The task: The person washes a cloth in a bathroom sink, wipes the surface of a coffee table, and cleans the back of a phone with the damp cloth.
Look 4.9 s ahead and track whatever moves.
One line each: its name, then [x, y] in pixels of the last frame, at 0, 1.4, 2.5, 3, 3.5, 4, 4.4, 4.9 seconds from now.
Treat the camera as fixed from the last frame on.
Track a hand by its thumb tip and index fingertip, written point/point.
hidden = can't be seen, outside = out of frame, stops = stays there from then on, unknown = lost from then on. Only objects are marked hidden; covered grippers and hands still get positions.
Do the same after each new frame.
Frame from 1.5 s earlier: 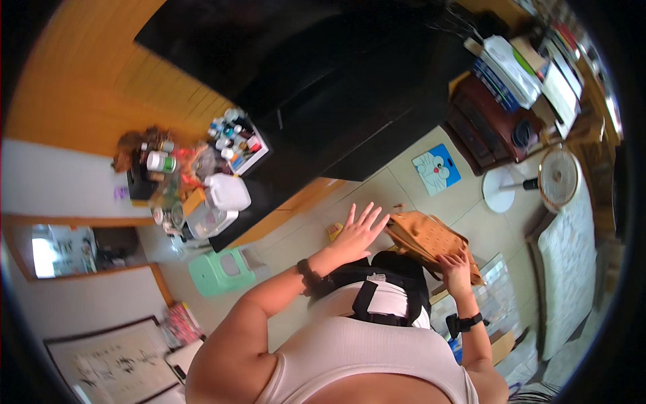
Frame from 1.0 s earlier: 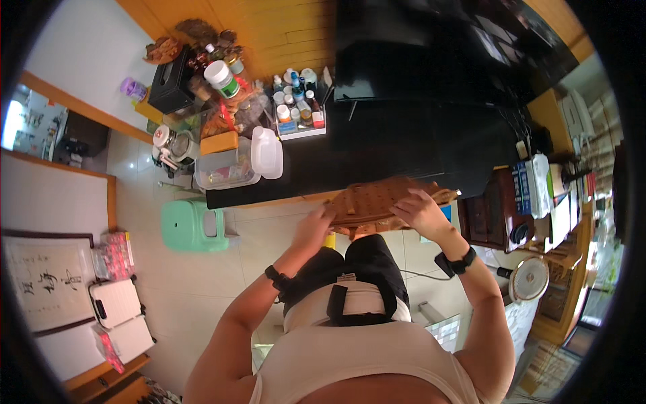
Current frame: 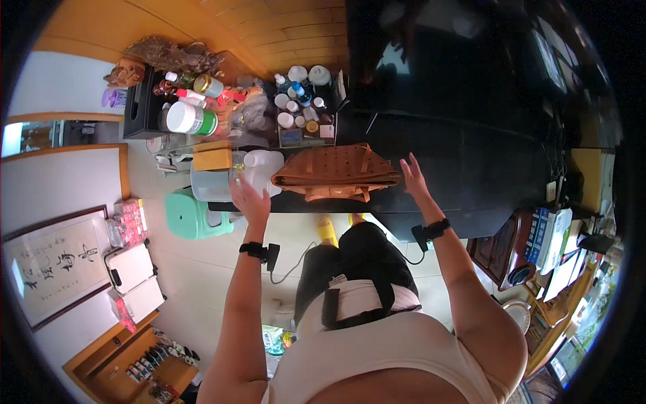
blue bristle duster: hidden [357, 367] [357, 367] [357, 367] [354, 356] [353, 365] [353, 365] [371, 378]
blue bristle duster: hidden [359, 373] [359, 373] [359, 373] [359, 373] [359, 373] [360, 372] [383, 385]
left hand: [264, 186]/[241, 170] [302, 207]/[310, 200] [425, 352]/[425, 355] [432, 355]/[431, 355] [420, 360]/[420, 358] [416, 365]/[416, 363] [415, 364]/[416, 361] [394, 371]/[400, 368]
right hand: [399, 161]/[408, 149] [367, 317]/[376, 316] [353, 364]/[354, 368] [372, 373]/[372, 370] [378, 345]/[375, 338] [369, 355]/[371, 350] [378, 354]/[377, 351] [389, 365]/[387, 362]

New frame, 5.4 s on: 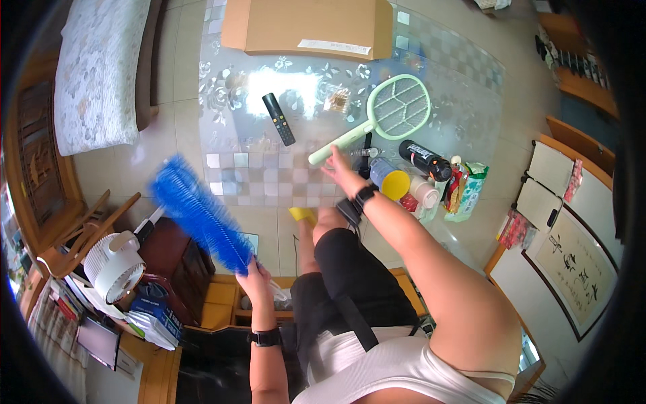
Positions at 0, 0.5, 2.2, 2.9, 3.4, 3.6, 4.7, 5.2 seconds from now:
blue bristle duster: [202, 217] [211, 257] [272, 340] [361, 365] [399, 362] [422, 353] [462, 327] [428, 357]
blue bristle duster: [197, 207] [204, 258] [263, 339] hidden hidden hidden hidden hidden
pale green electric fly swatter: [390, 112] [390, 126] [270, 360] [325, 383] [380, 384] [405, 380] [456, 357] [423, 382]
black remote control: [279, 119] [279, 119] [285, 116] [257, 292] [320, 378] [349, 381] [396, 346] [398, 351]
left hand: [250, 252]/[253, 255] [267, 277]/[265, 281] [293, 347]/[297, 346] [363, 360]/[362, 359] [406, 358]/[410, 357] [418, 356]/[425, 354] [463, 332]/[469, 329] [434, 357]/[437, 353]
right hand: [330, 143]/[330, 149] [342, 151]/[345, 156] [289, 140]/[301, 128] [249, 283]/[243, 276] [305, 375]/[305, 371] [330, 380]/[329, 375] [385, 346]/[385, 344] [413, 364]/[412, 363]

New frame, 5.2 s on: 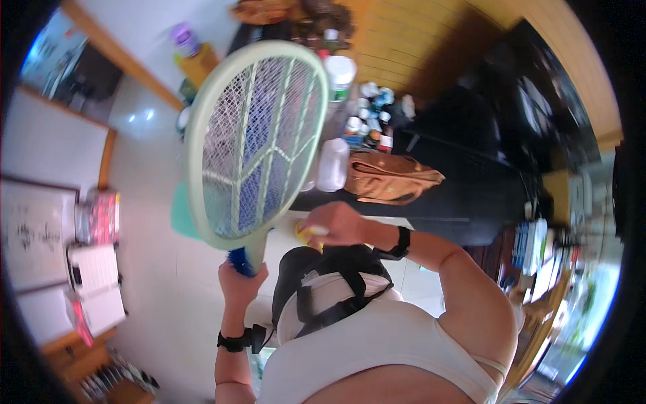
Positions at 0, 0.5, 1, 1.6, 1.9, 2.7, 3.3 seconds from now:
blue bristle duster: [252, 212] [438, 134] [388, 140] [428, 161] [448, 175] [435, 177] [453, 179]
blue bristle duster: hidden [445, 129] [388, 133] [432, 155] [451, 167] [457, 179] [456, 176]
pale green electric fly swatter: [257, 157] [480, 150] [469, 199] [432, 153] stops
left hand: [265, 263]/[252, 256] [407, 222]/[405, 194] [393, 194]/[387, 196] [427, 208]/[420, 209] [441, 212]/[435, 211] [424, 213]/[421, 214] [449, 220]/[444, 213]
right hand: [311, 235]/[306, 224] [395, 232]/[417, 205] [451, 254]/[465, 244] [426, 203]/[435, 194] [440, 229]/[439, 224] [454, 212]/[454, 211] [444, 238]/[440, 235]

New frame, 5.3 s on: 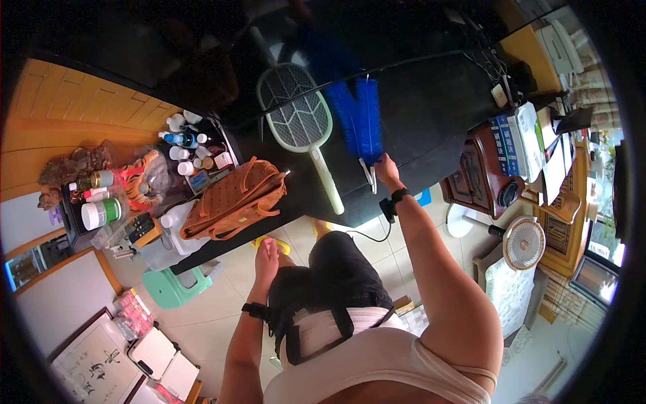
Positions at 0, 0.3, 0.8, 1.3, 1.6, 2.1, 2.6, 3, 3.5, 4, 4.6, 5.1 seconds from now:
blue bristle duster: [368, 123] [368, 127] [377, 127] [373, 121] [371, 114] [378, 116] [389, 125] [375, 109] [384, 113] [377, 114] stops
left hand: [273, 239]/[273, 237] [277, 238]/[277, 239] [287, 237]/[279, 237] [274, 250]/[267, 250] [271, 262]/[265, 264] [269, 272]/[264, 271] [269, 275]/[265, 274] [262, 279]/[255, 276] [260, 284]/[254, 282] [257, 282]/[251, 280] [242, 323]/[240, 324] [200, 305]/[204, 298]
right hand: [375, 159]/[379, 157] [366, 174]/[373, 169] [376, 174]/[375, 176] [399, 164]/[398, 156] [399, 148]/[400, 140] [399, 154]/[402, 156] [407, 157]/[408, 157] [395, 147]/[397, 137] [398, 152]/[399, 153] [388, 149]/[397, 140] [369, 275]/[368, 271] [328, 359]/[328, 355]

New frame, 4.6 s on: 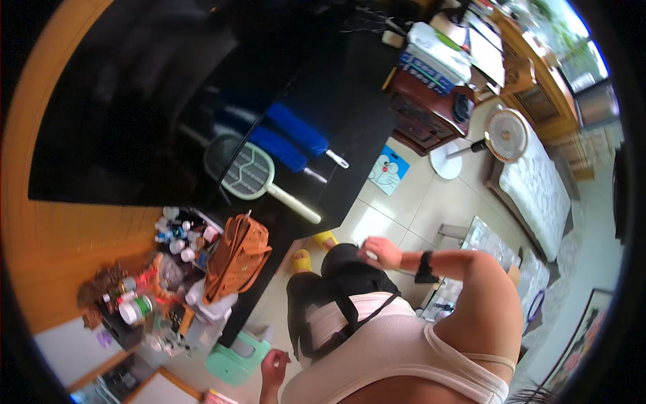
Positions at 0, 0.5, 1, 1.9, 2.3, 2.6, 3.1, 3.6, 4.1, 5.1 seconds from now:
dark navy cloth: [462, 107] [462, 107] [462, 107] [462, 107] [462, 107] [462, 107] [462, 107] [458, 106] [495, 115] [497, 294]
left hand: [286, 353]/[286, 354] [248, 355]/[251, 349] [247, 364]/[252, 361] [371, 295]/[360, 314] [375, 210]/[370, 205] [426, 166]/[422, 161] [435, 158]/[430, 154] [452, 172]/[445, 170] [471, 146]/[466, 140] [475, 262]/[479, 256]
right hand: [367, 256]/[363, 253] [381, 348]/[379, 345] [355, 392]/[360, 389] [454, 301]/[454, 295] [484, 238]/[484, 230] [492, 203]/[489, 197] [460, 148]/[454, 141] [445, 131]/[443, 123] [482, 133]/[485, 130] [492, 301]/[492, 302]

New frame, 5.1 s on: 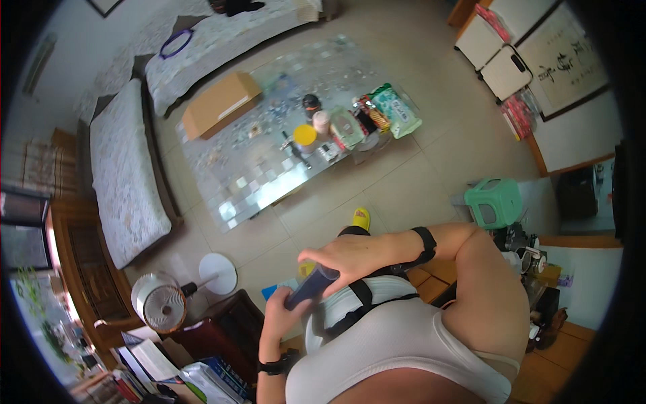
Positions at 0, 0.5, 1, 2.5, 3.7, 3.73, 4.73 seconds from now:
dark navy cloth: [312, 286] [454, 146] [506, 132] [566, 113] [593, 165] [594, 166] [601, 190]
left hand: [305, 297]/[293, 296] [399, 177]/[398, 163] [453, 124]/[458, 121] [544, 90]/[543, 93] [587, 168]/[585, 167] [587, 169]/[586, 168] [595, 182]/[596, 182]
right hand: [323, 281]/[314, 262] [462, 174]/[466, 167] [512, 156]/[510, 153] [566, 149]/[568, 154] [587, 170]/[588, 166] [587, 173]/[587, 169] [598, 202]/[597, 202]

